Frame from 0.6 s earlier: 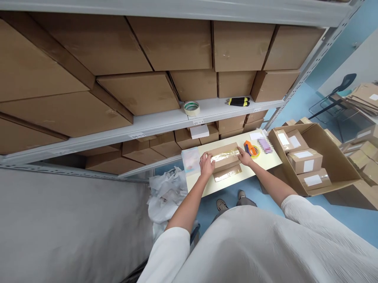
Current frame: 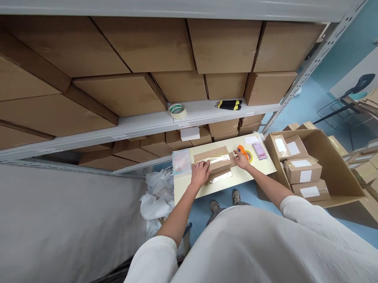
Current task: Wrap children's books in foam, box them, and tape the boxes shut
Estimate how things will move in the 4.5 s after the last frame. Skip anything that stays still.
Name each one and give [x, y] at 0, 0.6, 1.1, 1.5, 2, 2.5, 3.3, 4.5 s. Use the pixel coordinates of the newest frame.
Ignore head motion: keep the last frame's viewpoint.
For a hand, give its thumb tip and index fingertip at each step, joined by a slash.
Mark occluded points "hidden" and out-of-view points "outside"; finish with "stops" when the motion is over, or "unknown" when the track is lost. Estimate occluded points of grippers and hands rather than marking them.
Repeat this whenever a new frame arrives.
orange and blue tape dispenser: [245, 153] [243, 152] [242, 150] [218, 149] [212, 154] [214, 155] [213, 154] [210, 156]
left hand: [210, 169]/[210, 161] [210, 169]/[210, 161] [210, 169]/[210, 161] [208, 169]/[208, 160] [207, 169]/[208, 160] [206, 169]/[209, 161] [195, 156]/[202, 161] [186, 162]/[187, 166]
right hand: [235, 157]/[232, 151] [237, 158]/[239, 155] [243, 155]/[244, 156] [226, 150]/[224, 151] [217, 161]/[217, 155] [219, 161]/[218, 153] [221, 159]/[218, 152] [222, 160]/[217, 154]

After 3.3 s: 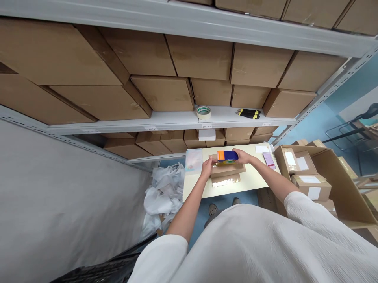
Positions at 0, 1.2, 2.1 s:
left hand: [212, 155]/[216, 162] [202, 161]/[202, 164] [204, 161]/[204, 164]

